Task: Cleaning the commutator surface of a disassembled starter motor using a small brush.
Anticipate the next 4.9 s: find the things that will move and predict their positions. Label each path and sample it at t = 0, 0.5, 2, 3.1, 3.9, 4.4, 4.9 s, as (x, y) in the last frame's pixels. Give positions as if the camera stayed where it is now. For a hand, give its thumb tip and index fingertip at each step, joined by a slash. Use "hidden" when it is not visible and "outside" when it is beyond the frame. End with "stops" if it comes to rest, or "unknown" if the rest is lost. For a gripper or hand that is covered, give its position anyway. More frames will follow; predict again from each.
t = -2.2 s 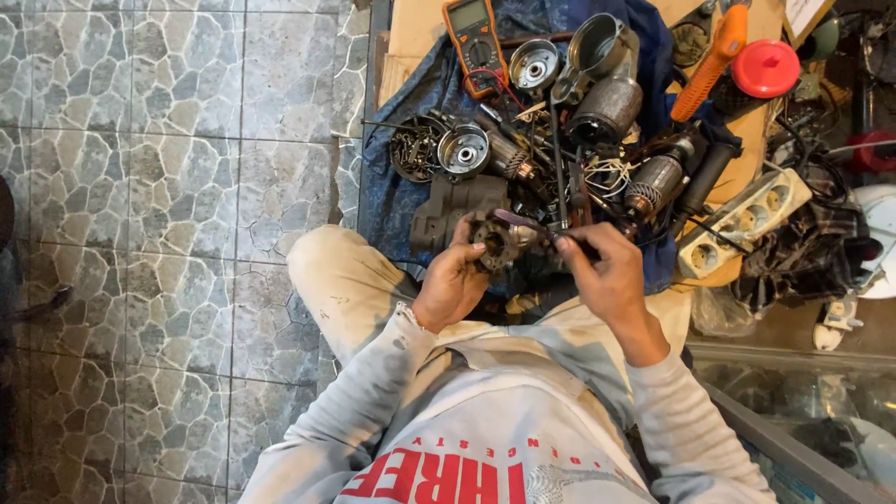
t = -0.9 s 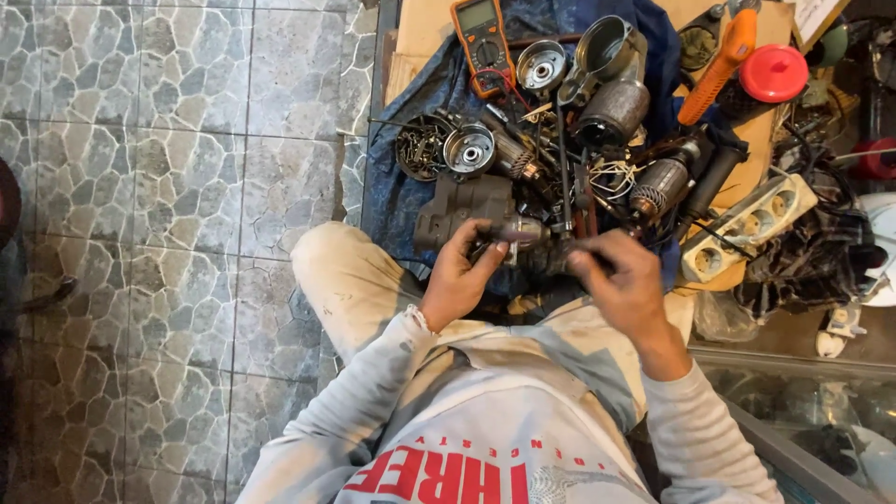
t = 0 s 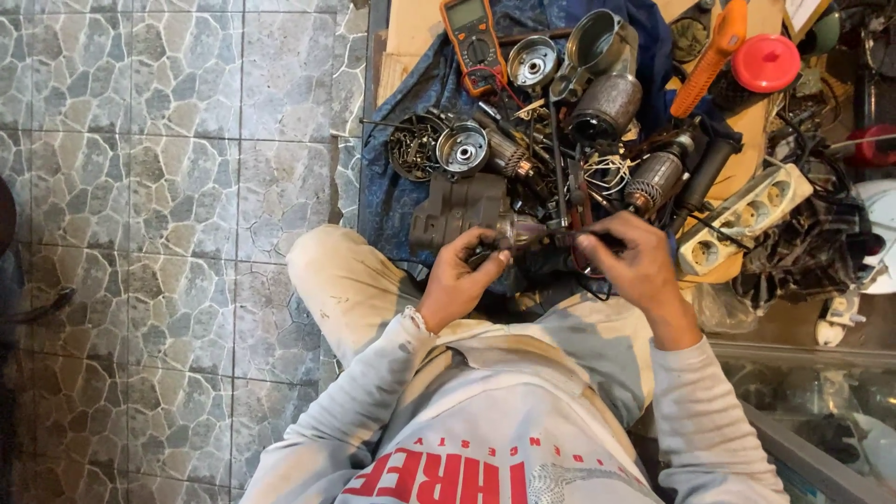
purple and black toothbrush: (564, 232) (583, 223) (553, 239) (547, 234) (567, 219) (555, 241) (560, 243)
left hand: (503, 254)/(505, 246) (497, 249)/(502, 241) (513, 254)/(487, 215) (510, 261)/(490, 225) (494, 250)/(487, 212) (493, 257)/(482, 218) (498, 262)/(490, 222)
right hand: (582, 242)/(587, 234) (597, 235)/(603, 229) (566, 248)/(571, 241) (562, 244)/(568, 235) (594, 227)/(606, 219) (575, 243)/(585, 232) (575, 244)/(583, 233)

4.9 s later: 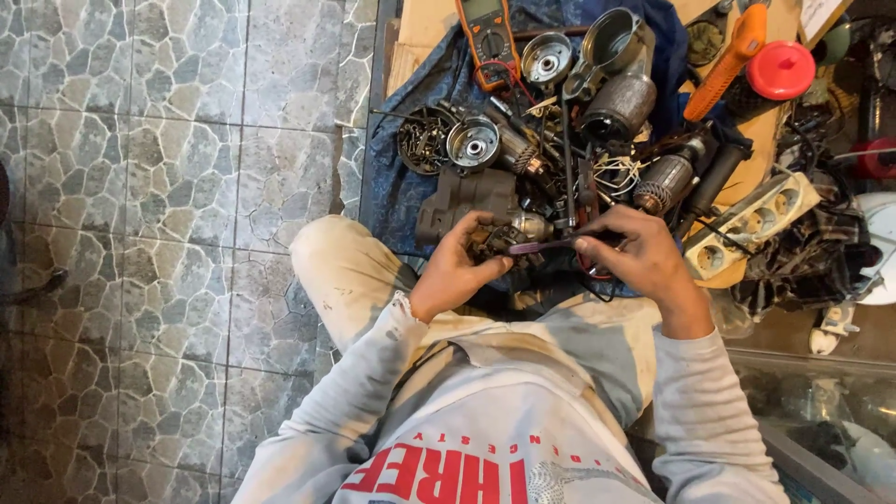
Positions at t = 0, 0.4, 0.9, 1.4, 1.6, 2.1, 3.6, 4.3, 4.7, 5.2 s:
purple and black toothbrush: (563, 244) (560, 240) (594, 212) (564, 246) (586, 223) (566, 237) (562, 236) (558, 228) (563, 228) (576, 225)
left hand: (501, 260)/(494, 220) (503, 256)/(497, 222) (502, 257)/(498, 227) (504, 258)/(505, 227) (499, 252)/(498, 227) (507, 252)/(502, 234) (496, 259)/(496, 244) (502, 249)/(489, 227) (502, 253)/(489, 230) (490, 242)/(479, 225)
right hand: (578, 245)/(585, 234) (579, 244)/(587, 232) (614, 223)/(621, 216) (580, 247)/(585, 240) (607, 226)/(607, 222) (587, 241)/(593, 231) (579, 236)/(588, 227) (572, 237)/(577, 229) (582, 234)/(587, 226) (600, 233)/(608, 225)

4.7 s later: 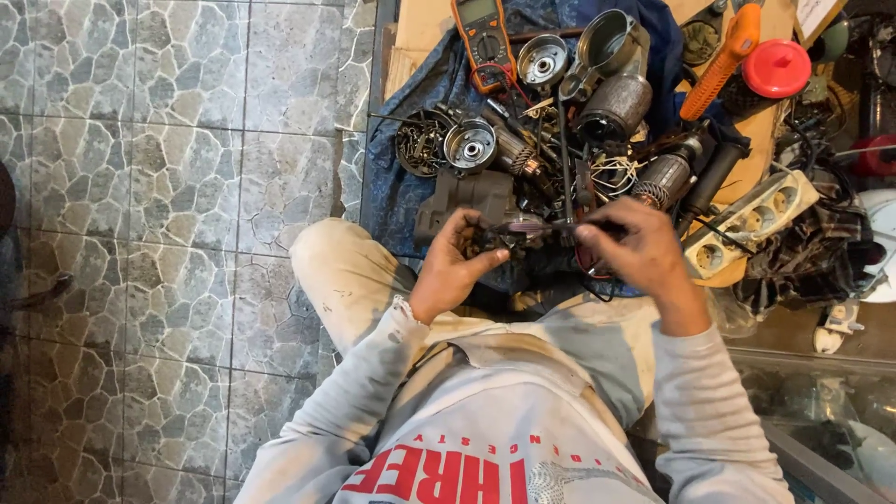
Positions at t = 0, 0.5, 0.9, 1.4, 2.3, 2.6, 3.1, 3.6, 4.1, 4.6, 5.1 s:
dark round carbon brush holder assembly: (489, 241) (480, 233) (489, 242) (481, 236) (476, 241) (483, 232) (477, 228) (477, 227) (476, 228) (471, 220) (466, 219)
purple and black toothbrush: (563, 228) (577, 225) (572, 226) (564, 227) (560, 227) (557, 224) (568, 215) (548, 224) (564, 214) (544, 227) (552, 227)
left hand: (502, 253)/(489, 230) (490, 243)/(479, 225) (501, 249)/(493, 231) (499, 244)/(488, 227) (477, 216)/(478, 205) (478, 219)/(477, 219) (461, 212)/(470, 204) (466, 223)/(467, 205) (464, 231)/(462, 208) (471, 232)/(460, 204) (479, 232)/(452, 206)
right hand: (582, 233)/(587, 225) (600, 233)/(608, 224) (594, 232)/(602, 223) (582, 235)/(587, 229) (576, 234)/(579, 224) (575, 234)/(578, 224) (588, 226)/(590, 217) (560, 233)/(567, 225) (583, 227)/(588, 218) (554, 237)/(559, 229) (564, 237)/(568, 231)

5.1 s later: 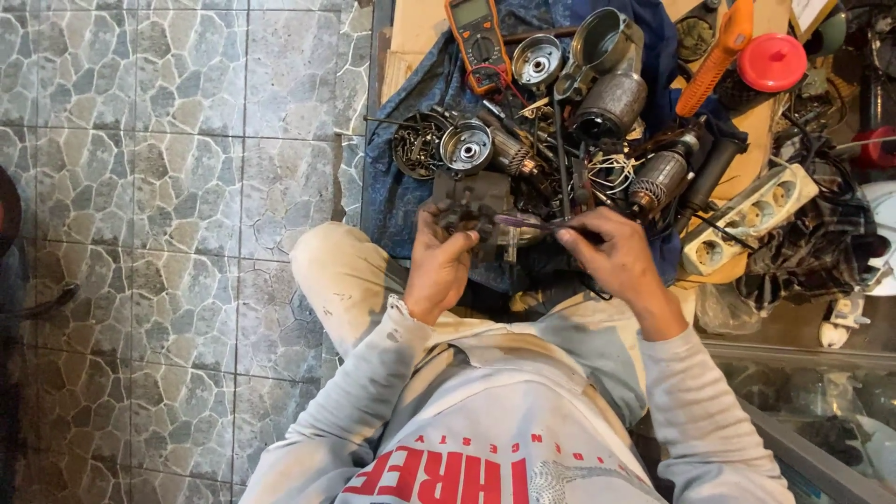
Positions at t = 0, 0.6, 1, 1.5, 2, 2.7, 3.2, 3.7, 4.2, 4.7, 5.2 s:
purple and black toothbrush: (550, 225) (561, 221) (558, 219) (540, 234) (553, 229) (550, 227) (541, 237) (569, 213) (560, 226) (540, 240) (562, 226)
left hand: (477, 232)/(449, 207) (469, 231)/(448, 201) (481, 234)/(451, 203) (490, 239)/(463, 207) (476, 233)/(463, 201) (479, 228)/(459, 194) (484, 232)/(462, 201) (476, 235)/(458, 201) (487, 239)/(469, 202) (473, 221)/(464, 216) (468, 221)/(459, 210)
right hand: (563, 236)/(566, 229) (578, 231)/(580, 224) (577, 232)/(579, 224) (553, 241)/(556, 234) (568, 236)/(567, 231) (564, 233)/(566, 231) (558, 245)/(563, 239) (590, 225)/(594, 219) (575, 235)/(578, 229) (552, 248)/(559, 240) (580, 236)/(586, 229)

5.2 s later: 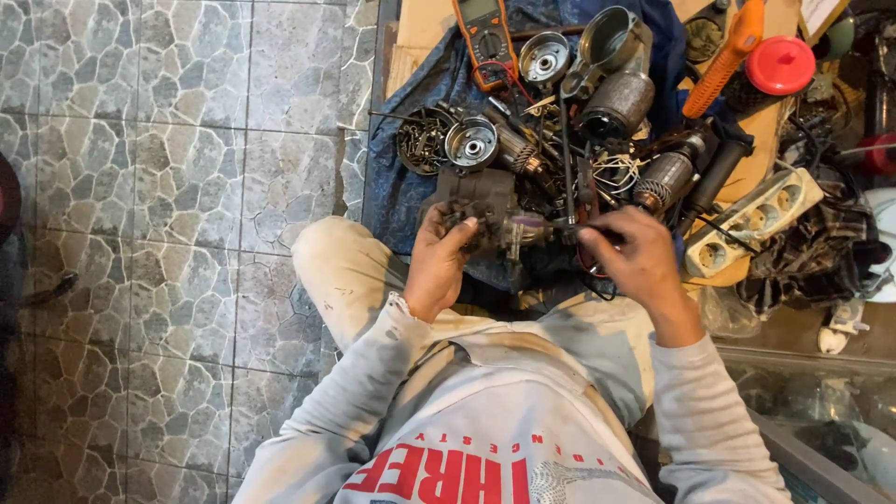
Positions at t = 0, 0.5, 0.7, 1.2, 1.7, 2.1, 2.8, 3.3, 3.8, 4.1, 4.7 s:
purple and black toothbrush: (566, 225) (556, 230) (546, 233) (567, 221) (570, 225) (562, 229) (563, 236) (554, 234) (556, 230) (558, 229) (569, 234)
left hand: (471, 219)/(462, 208) (494, 215)/(445, 197) (496, 221)/(458, 200) (484, 215)/(467, 210) (484, 218)/(472, 211) (483, 217)/(475, 217) (474, 207)/(476, 198) (474, 214)/(478, 207) (473, 215)/(469, 204) (477, 222)/(471, 209) (479, 224)/(470, 211)
right hand: (583, 235)/(589, 228) (577, 237)/(584, 229) (564, 240)/(571, 231) (587, 231)/(599, 223) (587, 234)/(598, 225) (580, 234)/(590, 226) (574, 244)/(577, 235) (566, 241)/(568, 235) (567, 239)/(567, 246) (567, 238)/(567, 240) (586, 248)/(588, 244)

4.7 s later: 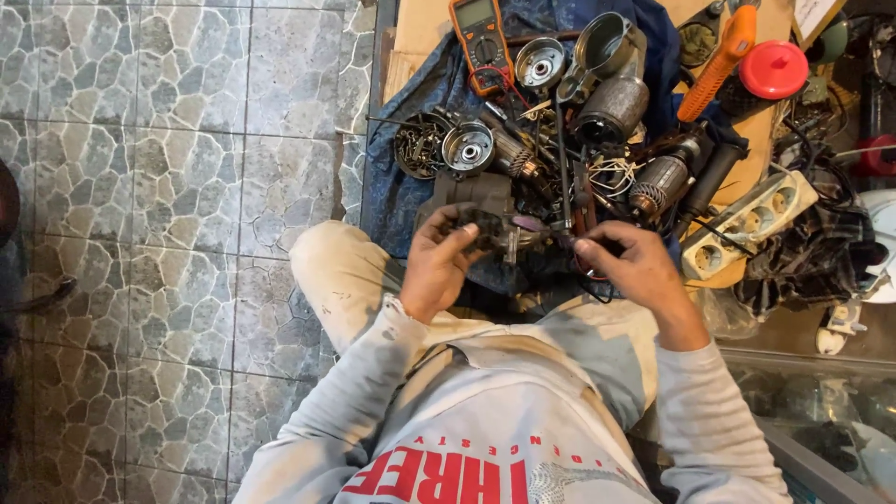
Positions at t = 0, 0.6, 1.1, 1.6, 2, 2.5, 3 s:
right hand: (582, 251)/(585, 246) (592, 236)/(589, 239) (568, 245)/(566, 251) (566, 245)/(561, 251) (565, 244)/(561, 251) (573, 249)/(569, 245) (594, 246)/(594, 238)

